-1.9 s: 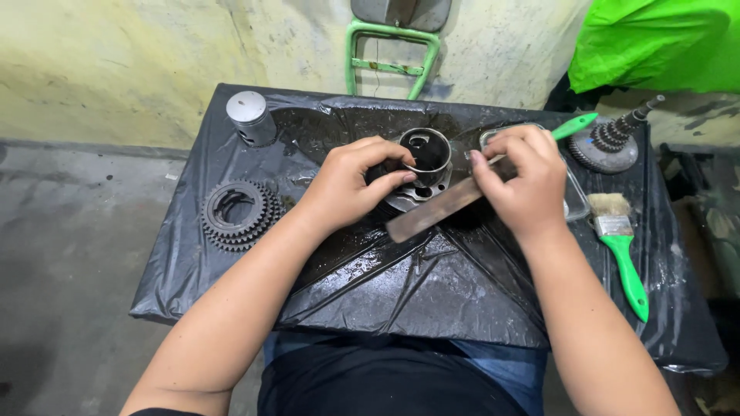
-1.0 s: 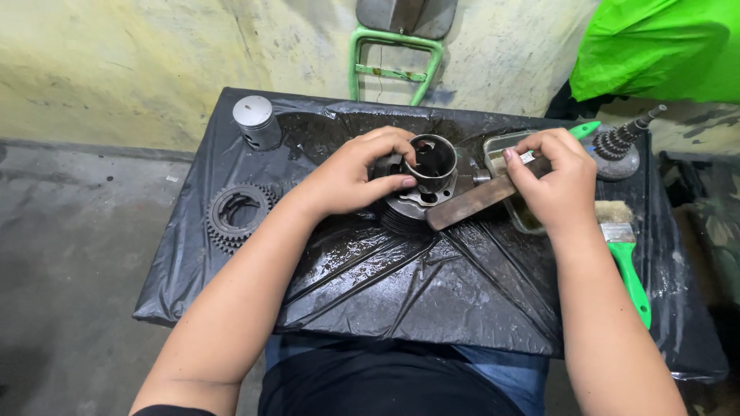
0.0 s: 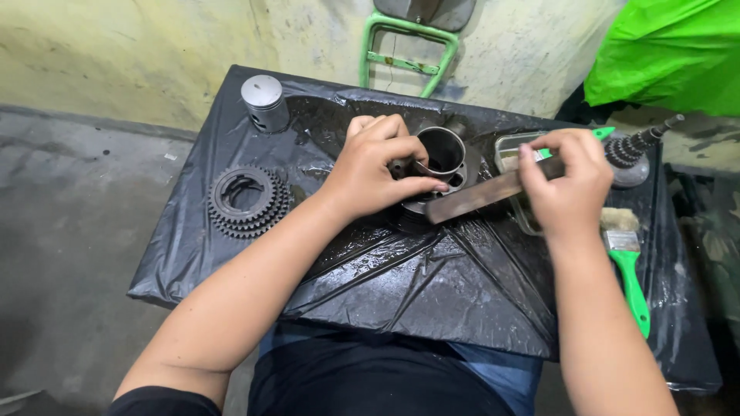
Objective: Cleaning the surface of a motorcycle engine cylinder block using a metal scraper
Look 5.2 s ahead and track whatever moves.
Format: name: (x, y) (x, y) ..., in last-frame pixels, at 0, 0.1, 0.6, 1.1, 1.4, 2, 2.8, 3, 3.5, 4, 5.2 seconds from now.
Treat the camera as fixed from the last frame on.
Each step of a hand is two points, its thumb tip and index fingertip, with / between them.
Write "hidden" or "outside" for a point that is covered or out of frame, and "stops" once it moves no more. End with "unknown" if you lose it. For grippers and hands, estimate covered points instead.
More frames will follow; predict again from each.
flat metal scraper: (486, 193) (500, 184) (471, 197) (451, 204) (492, 187) (487, 188) (480, 190) (446, 209) (459, 200) (473, 194) (488, 183)
left hand: (442, 185)/(421, 167) (442, 185)/(421, 163) (427, 179)/(428, 160) stops
right hand: (525, 148)/(534, 148) (541, 144)/(549, 145) (510, 150)/(515, 156) (494, 158)/(495, 169) (530, 144)/(533, 153) (525, 143)/(525, 152) (519, 146)/(516, 153) (484, 159)/(483, 163) (500, 152)/(501, 159) (518, 146)/(515, 157) (530, 144)/(531, 143)

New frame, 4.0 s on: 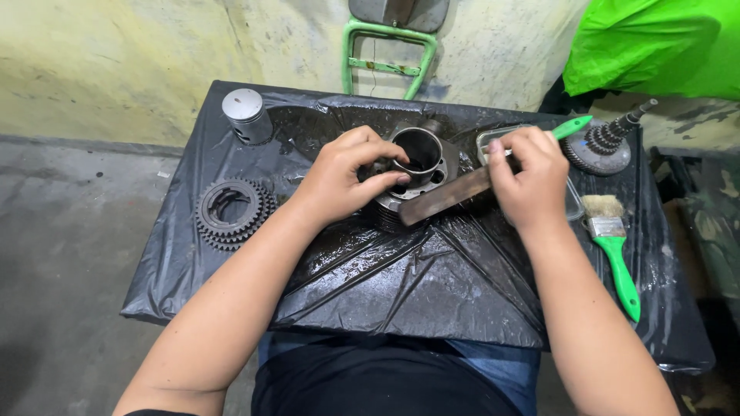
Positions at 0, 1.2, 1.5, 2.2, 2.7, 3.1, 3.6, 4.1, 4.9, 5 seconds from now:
flat metal scraper: (457, 192) (471, 181) (443, 192) (458, 184) (446, 195) (433, 202) (446, 196) (466, 191) (438, 203) (429, 209)
right hand: (496, 142)/(494, 154) (508, 139)/(509, 138) (481, 147)/(483, 150) (495, 141)/(496, 145) (478, 149)/(479, 154) (466, 158)/(469, 162) (485, 151)/(488, 156) (501, 143)/(504, 152) (473, 155)/(477, 162) (465, 160)/(468, 166)

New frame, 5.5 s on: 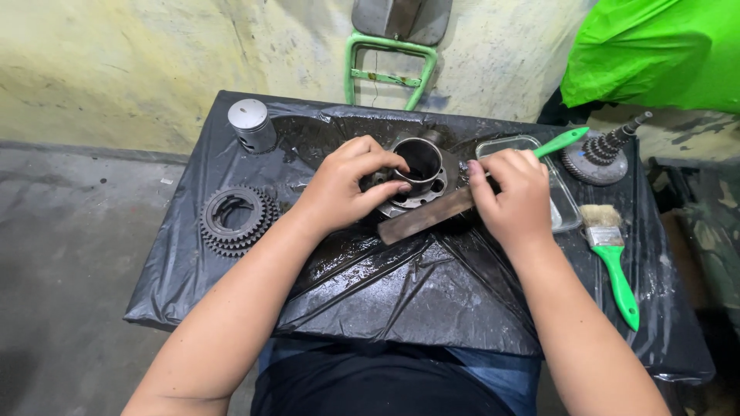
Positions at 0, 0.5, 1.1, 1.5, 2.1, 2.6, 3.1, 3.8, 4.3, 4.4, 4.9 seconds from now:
flat metal scraper: (437, 210) (445, 207) (460, 200) (467, 198) (465, 198) (447, 204) (439, 210) (453, 201) (442, 208) (457, 199) (442, 208)
right hand: (471, 166)/(476, 173) (480, 158)/(484, 167) (493, 155)/(498, 161) (500, 152)/(505, 158) (502, 152)/(503, 157) (488, 156)/(491, 165) (474, 160)/(477, 169) (490, 152)/(495, 170) (480, 158)/(486, 176) (492, 152)/(499, 170) (480, 160)/(487, 174)

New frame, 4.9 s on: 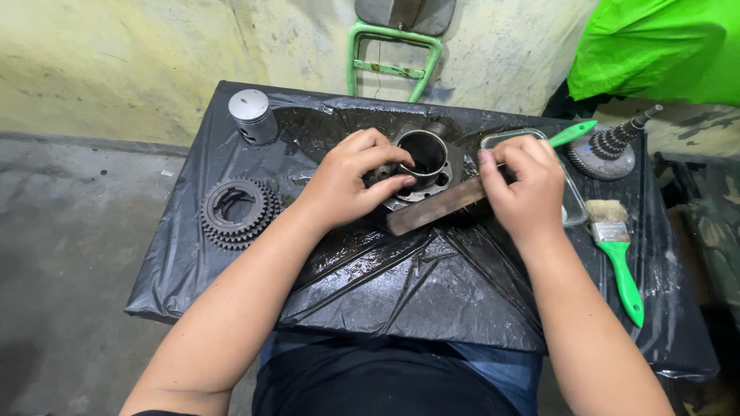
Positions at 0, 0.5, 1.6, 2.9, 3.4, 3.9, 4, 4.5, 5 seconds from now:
flat metal scraper: (446, 202) (433, 210) (451, 199) (449, 202) (444, 201) (452, 198) (440, 207) (441, 207) (463, 194)
right hand: (485, 153)/(492, 168) (471, 156)/(486, 162) (485, 153)/(494, 147) (486, 151)/(488, 148) (482, 152)/(482, 155) (488, 151)/(490, 152) (475, 156)/(475, 157) (478, 157)/(478, 159) (497, 149)/(497, 152)

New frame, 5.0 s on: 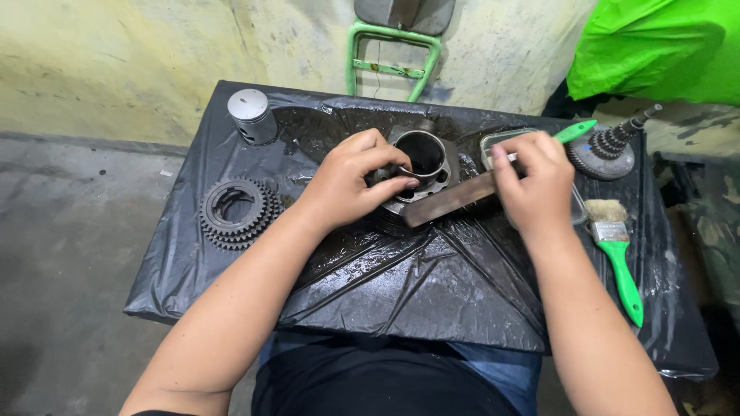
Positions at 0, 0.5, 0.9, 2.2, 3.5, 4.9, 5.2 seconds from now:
flat metal scraper: (462, 194) (460, 195) (448, 203) (471, 190) (470, 193) (440, 207) (452, 203)
right hand: (497, 149)/(497, 152) (495, 148)/(494, 156) (485, 151)/(484, 158) (502, 144)/(508, 125) (502, 145)/(505, 131) (475, 156)/(481, 143) (486, 151)/(493, 142)

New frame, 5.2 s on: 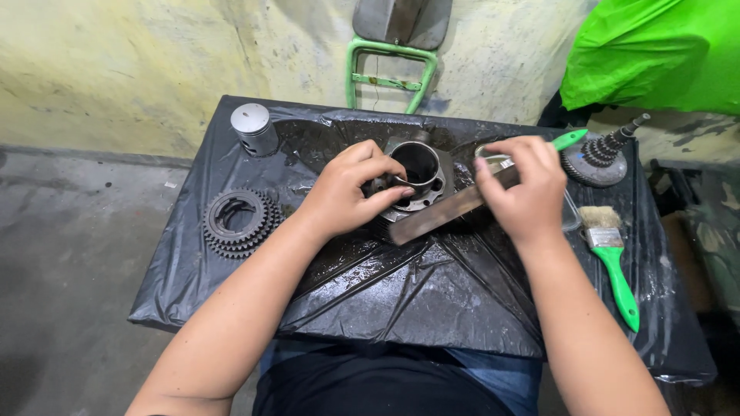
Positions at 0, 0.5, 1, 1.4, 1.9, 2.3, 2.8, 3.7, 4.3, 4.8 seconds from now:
flat metal scraper: (447, 210) (425, 221) (427, 219) (464, 201) (455, 204) (428, 220) (437, 208) (452, 204) (452, 200) (432, 218)
right hand: (479, 160)/(486, 151) (458, 167)/(469, 174) (462, 167)/(469, 167) (499, 154)/(507, 162) (492, 158)/(499, 164) (462, 169)/(470, 176) (478, 162)/(483, 170) (493, 155)/(500, 164) (490, 155)/(499, 169) (463, 167)/(475, 176)

